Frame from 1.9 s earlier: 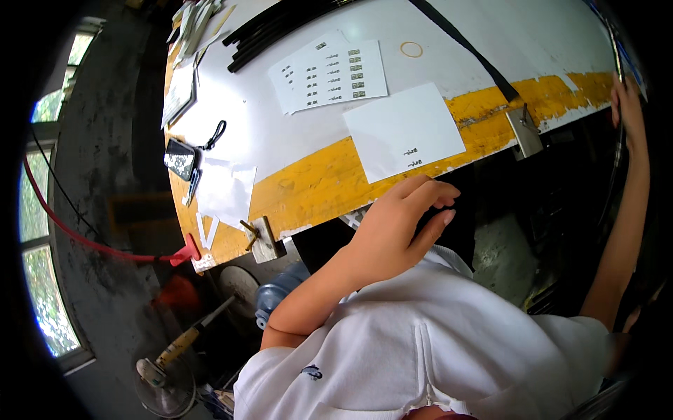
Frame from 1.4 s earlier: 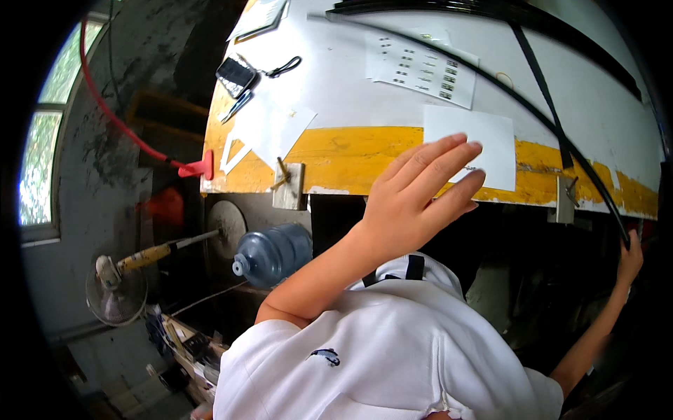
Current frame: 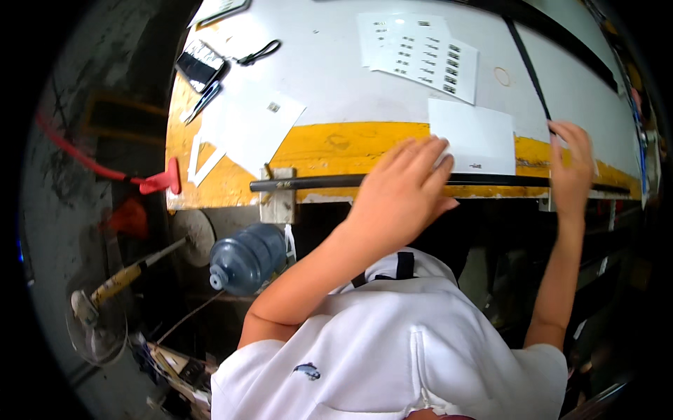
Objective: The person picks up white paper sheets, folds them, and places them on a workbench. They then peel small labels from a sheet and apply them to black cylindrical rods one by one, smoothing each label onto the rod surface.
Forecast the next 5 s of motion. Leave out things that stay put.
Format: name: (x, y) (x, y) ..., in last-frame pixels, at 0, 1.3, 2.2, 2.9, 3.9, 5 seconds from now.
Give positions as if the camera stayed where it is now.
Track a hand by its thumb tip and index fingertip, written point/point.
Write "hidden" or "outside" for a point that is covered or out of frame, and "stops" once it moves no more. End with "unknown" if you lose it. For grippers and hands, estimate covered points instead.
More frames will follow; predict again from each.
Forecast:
clear label with gold Chinese characters: hidden (401, 47) (403, 47) (414, 66) (313, 231) (286, 186)
left hand: (444, 196)/(446, 157) (415, 134)/(416, 88) (411, 136)/(417, 86) (393, 99)/(402, 79) (297, 235)/(286, 239) (271, 191)/(261, 200)
right hand: (557, 141)/(556, 124) (414, 52)/(412, 44) (411, 44)/(415, 40) (432, 73)/(433, 65) (335, 230)/(340, 221) (308, 187)/(298, 166)

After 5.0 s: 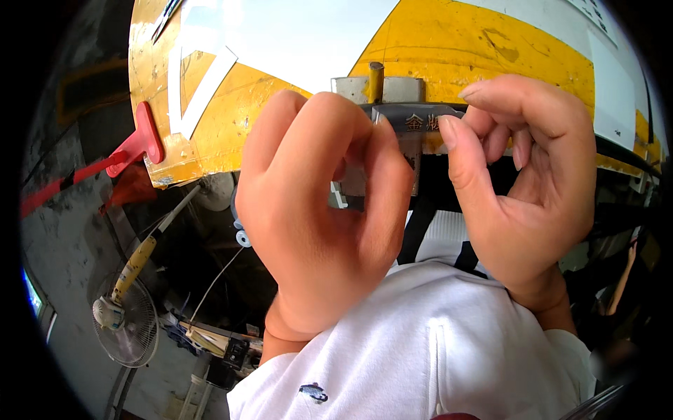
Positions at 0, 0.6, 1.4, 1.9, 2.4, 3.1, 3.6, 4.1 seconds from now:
black cylindrical rod: (608, 149) (608, 149) (608, 149) (608, 149) (565, 138) (565, 132) (587, 182) (639, 247)
right hand: (457, 125)/(479, 82) (459, 136)/(480, 79) (454, 130)/(475, 78) (464, 166)/(442, 124) (454, 190)/(422, 120) (460, 176)/(421, 112) (631, 204)/(646, 197) (636, 268)/(646, 266)

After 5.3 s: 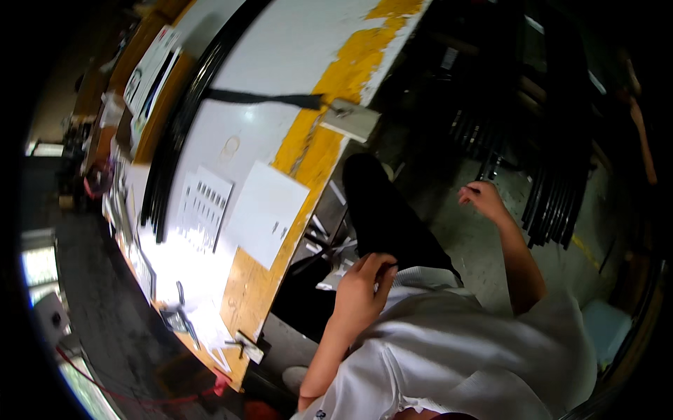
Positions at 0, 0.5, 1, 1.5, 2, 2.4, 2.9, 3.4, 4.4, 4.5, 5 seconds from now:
black cylindrical rod with gold rings: hidden hidden hidden hidden hidden hidden hidden hidden (212, 78) (213, 75) (151, 129)
clear label with gold script: hidden (276, 227) (276, 227) (276, 227) (276, 227) (280, 222) (273, 226) (273, 215) (291, 149) (267, 151) (151, 232)
left hand: (392, 270)/(391, 261) outside outside/(206, 381) (310, 267)/(284, 238) (308, 266)/(284, 237) (308, 264)/(282, 237) (308, 262)/(282, 235) (223, 227)/(216, 214) (211, 164)/(202, 164) (219, 171)/(222, 163) (179, 209)/(196, 173)
right hand: (464, 186)/(462, 190) (432, 170)/(427, 166) (283, 181)/(278, 174) (303, 214)/(286, 204) (299, 211)/(292, 205) (295, 203)/(295, 198) (289, 203)/(289, 202) (293, 201)/(292, 196) (316, 144)/(319, 133) (299, 146)/(303, 131) (196, 203)/(202, 189)

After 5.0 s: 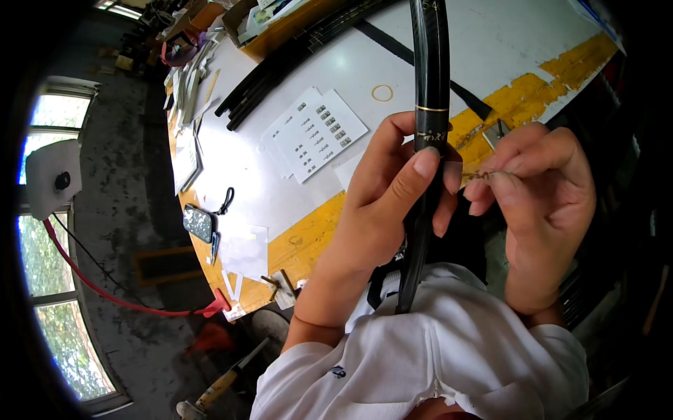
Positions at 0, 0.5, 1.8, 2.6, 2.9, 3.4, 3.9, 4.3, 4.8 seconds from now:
black cylindrical rod with gold rings: (430, 42) (396, 80) (410, 119) (417, 119) (418, 116) (419, 113) (410, 118) stops
clear label with gold script: (475, 175) (381, 196) (383, 213) (390, 213) (383, 214) (384, 212) (388, 212) (392, 214) (394, 211)
left hand: (427, 148)/(436, 119) (382, 210)/(417, 140) (365, 209)/(417, 162) (367, 213)/(421, 166) (368, 208)/(418, 165) (374, 207)/(422, 164) (374, 197)/(427, 177) (378, 207)/(429, 172) (374, 211)/(429, 177)
right hand: (501, 175)/(518, 170) (438, 186)/(458, 184) (446, 202)/(462, 201) (454, 205)/(466, 204) (442, 205)/(457, 203) (437, 208)/(453, 202) (439, 201)/(450, 199) (436, 204)/(446, 202) (437, 199)/(444, 197)

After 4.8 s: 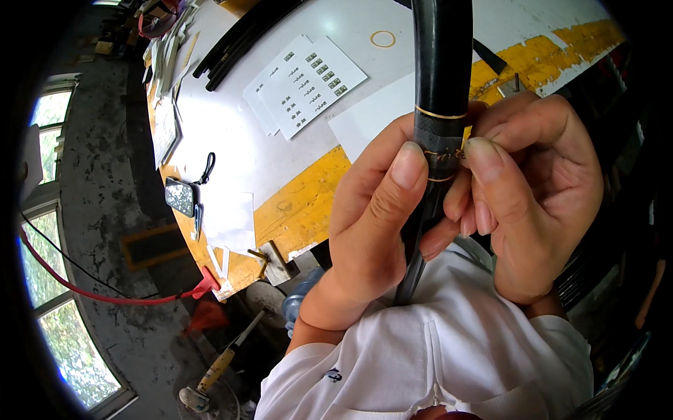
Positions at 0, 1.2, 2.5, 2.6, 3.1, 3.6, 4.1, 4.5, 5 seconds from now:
black cylindrical rod with gold rings: (444, 37) (450, 45) (490, 36) (496, 36) (507, 26) outside outside (555, 16) (620, 58)
clear label with gold script: (442, 153) (444, 148) (473, 151) (474, 151) (478, 160) (476, 143) (473, 128) (496, 159) hidden
left hand: (398, 157)/(464, 118) (393, 112)/(461, 174) (479, 189)/(464, 140) (484, 192)/(472, 151) (480, 201)/(494, 202) (455, 172)/(448, 178) (456, 176)/(455, 201) (463, 209)/(458, 236) (506, 212)/(499, 170)
right hand: (486, 144)/(497, 141) (443, 133)/(410, 125) (482, 95)/(435, 135) (513, 83)/(440, 133) (497, 153)/(470, 135) (447, 121)/(440, 122) (484, 133)/(455, 123) (504, 169)/(483, 154) (603, 49)/(596, 45)

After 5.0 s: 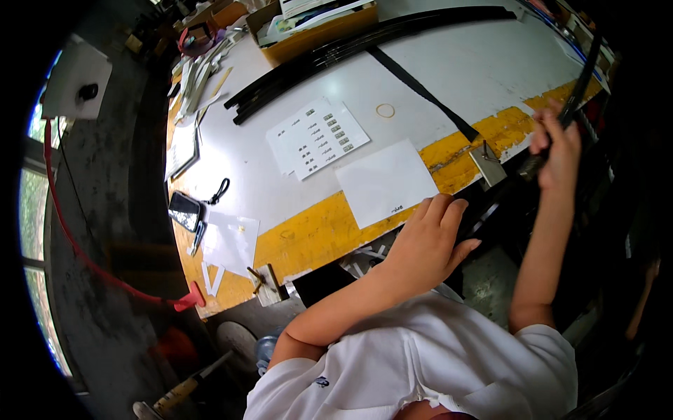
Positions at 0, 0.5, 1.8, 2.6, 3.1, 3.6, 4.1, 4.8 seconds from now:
black cylindrical rod with gold rings: (568, 110) (536, 61) (403, 189) (400, 208) (390, 211) stops
nearly empty white backing sheet: (387, 183) (387, 183) (387, 183) (387, 183) (377, 179) (367, 162) (363, 162) (359, 178)
left hand: (469, 238)/(463, 207) (426, 231)/(426, 210) (351, 232)/(348, 221) (375, 233)/(370, 220) (384, 231)/(363, 204) (373, 206)/(355, 187) (375, 209)/(354, 184) (348, 193)/(321, 172)
right hand: (549, 107)/(545, 106) (590, 153)/(595, 142) (557, 114)/(555, 101) (495, 131)/(491, 122) (406, 177)/(398, 164) (395, 170)/(387, 157) (389, 166)/(385, 155) (321, 147)/(315, 140)

